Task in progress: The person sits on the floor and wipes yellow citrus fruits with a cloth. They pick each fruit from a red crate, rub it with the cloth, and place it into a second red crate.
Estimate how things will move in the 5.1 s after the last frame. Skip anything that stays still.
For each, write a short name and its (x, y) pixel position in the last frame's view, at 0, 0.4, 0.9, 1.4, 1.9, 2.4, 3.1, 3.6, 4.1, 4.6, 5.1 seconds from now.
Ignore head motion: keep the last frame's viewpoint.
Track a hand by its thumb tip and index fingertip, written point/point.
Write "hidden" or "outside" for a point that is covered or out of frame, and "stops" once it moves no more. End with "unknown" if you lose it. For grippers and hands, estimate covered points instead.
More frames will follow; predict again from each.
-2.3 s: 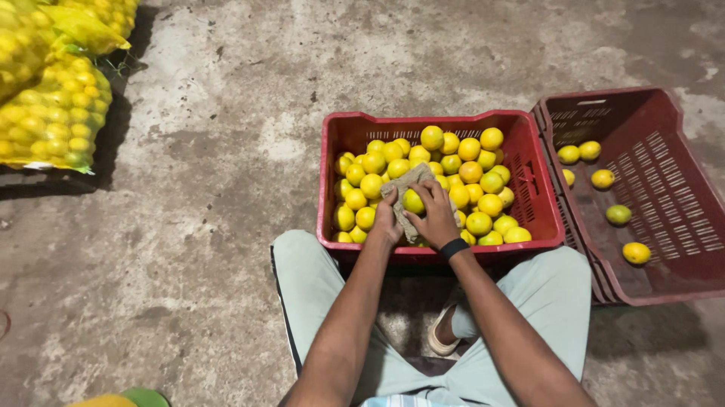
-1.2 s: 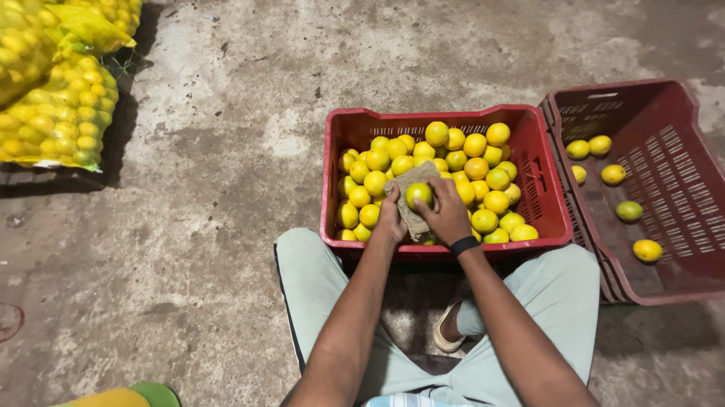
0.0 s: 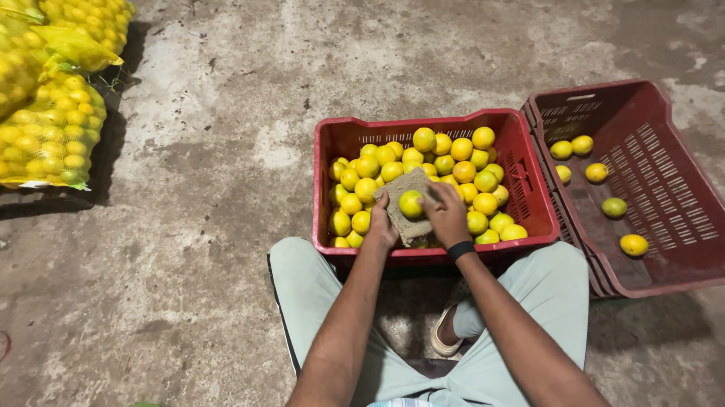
greenish-yellow citrus fruit: (412, 203) (409, 215) (414, 205) (411, 211) (415, 202) (423, 193) (419, 200) (417, 200) (408, 204) (418, 199) (426, 196)
right hand: (417, 204)/(425, 187) (405, 229)/(406, 204) (411, 218)/(424, 190) (404, 228)/(409, 196) (410, 218)/(412, 188) (417, 208)/(423, 181) (409, 212)/(418, 185) (408, 216)/(421, 183) (410, 220)/(414, 186) (414, 211)/(421, 190) (414, 207)/(430, 181)

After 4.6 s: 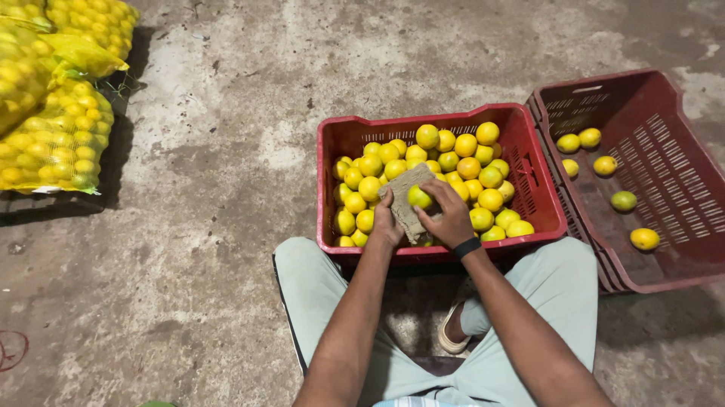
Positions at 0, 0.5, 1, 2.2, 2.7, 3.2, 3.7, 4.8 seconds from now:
greenish-yellow citrus fruit: (420, 197) (428, 193) (421, 195) (417, 198) (412, 207) (410, 210) (411, 215) (417, 204)
right hand: (416, 209)/(422, 187) (416, 204)/(431, 178) (414, 208)/(423, 182) (412, 211)/(418, 183) (407, 223)/(409, 195) (407, 227)/(407, 195) (406, 232)/(405, 199) (409, 219)/(418, 191)

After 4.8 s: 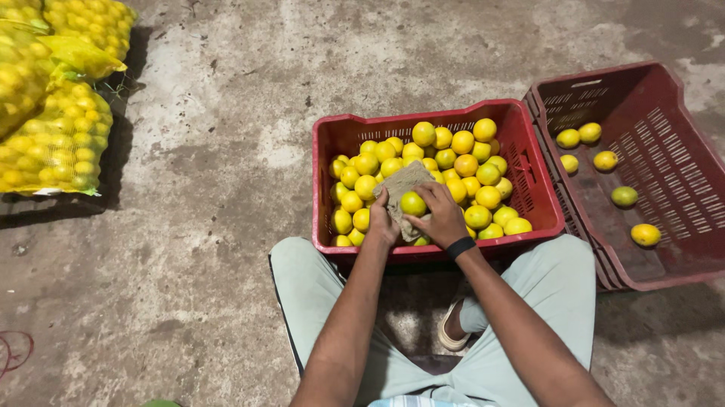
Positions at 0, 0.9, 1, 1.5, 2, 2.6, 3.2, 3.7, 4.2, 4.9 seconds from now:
grey-beige cloth: (403, 194) (407, 192) (407, 192) (414, 200) (416, 201) (417, 200) (416, 199) (411, 192) (411, 205) (409, 193)
greenish-yellow citrus fruit: (413, 202) (412, 204) (410, 205) (476, 179) (532, 179) (608, 179) stops
yellow citrus fruit: (454, 191) (454, 191) (454, 191) (454, 191) (454, 191) (456, 192) (463, 170) (406, 211) (417, 191) (404, 216)
left hand: (384, 187)/(401, 182) (385, 189)/(401, 184) (385, 189)/(402, 183) (382, 190)/(398, 185) (383, 190)/(400, 185) (383, 189)/(401, 185) (388, 188)/(400, 184) (395, 190)/(411, 189) stops
right hand: (407, 217)/(415, 189) (404, 221)/(416, 189) (404, 221)/(412, 187) (465, 186)/(484, 167) (583, 172)/(589, 165) (457, 208)/(465, 181) (455, 175)/(474, 157) (410, 226)/(400, 198) (418, 208)/(422, 179) (406, 229)/(402, 204)

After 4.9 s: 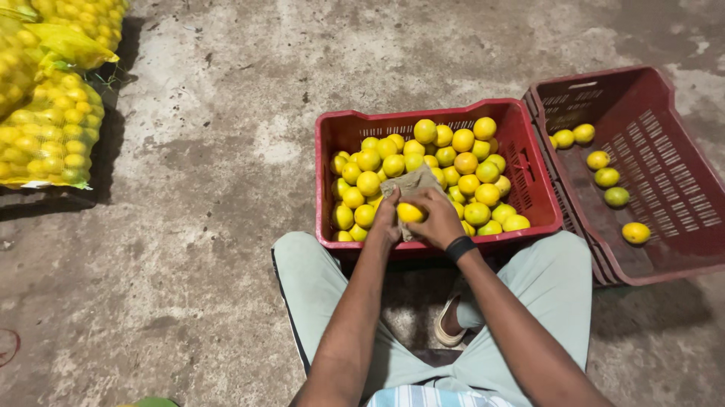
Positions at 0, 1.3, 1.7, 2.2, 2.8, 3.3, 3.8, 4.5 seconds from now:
grey-beige cloth: (410, 190) (414, 205) (415, 201) (418, 206) (416, 205) (414, 207) (414, 203) (413, 196)
yellow citrus fruit: (411, 210) (423, 192) (418, 201) (422, 201) (428, 194) (424, 200) (421, 199) (415, 208)
right hand: (409, 225)/(406, 200) (419, 201)/(430, 179) (424, 206)/(432, 187) (427, 201)/(438, 180) (419, 210)/(431, 181) (416, 211)/(418, 190) (415, 215)/(426, 187) (409, 220)/(417, 193)

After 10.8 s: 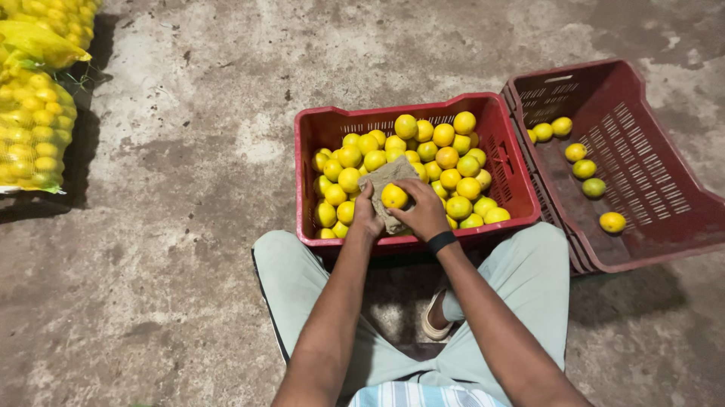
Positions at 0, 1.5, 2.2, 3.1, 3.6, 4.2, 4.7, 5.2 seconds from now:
grey-beige cloth: (391, 189) (391, 191) (389, 188) (403, 196) (403, 198) (403, 196) (404, 195) (394, 189)
yellow citrus fruit: (394, 196) (397, 198) (403, 198) (496, 140) (481, 131) (555, 135) stops
greenish-yellow citrus fruit: (468, 166) (468, 166) (468, 166) (468, 166) (468, 166) (468, 166) (440, 152) (398, 198)
left hand: (368, 179)/(390, 176) (369, 180)/(389, 176) (368, 179)/(388, 175) (373, 179)/(391, 178) (374, 181)/(391, 180) stops
right hand: (390, 211)/(395, 183) (389, 210)/(393, 188) (392, 214)/(395, 187) (484, 168)/(495, 152) (480, 158)/(473, 136) (467, 150)/(472, 136) (435, 164)/(440, 145) (396, 204)/(402, 182)

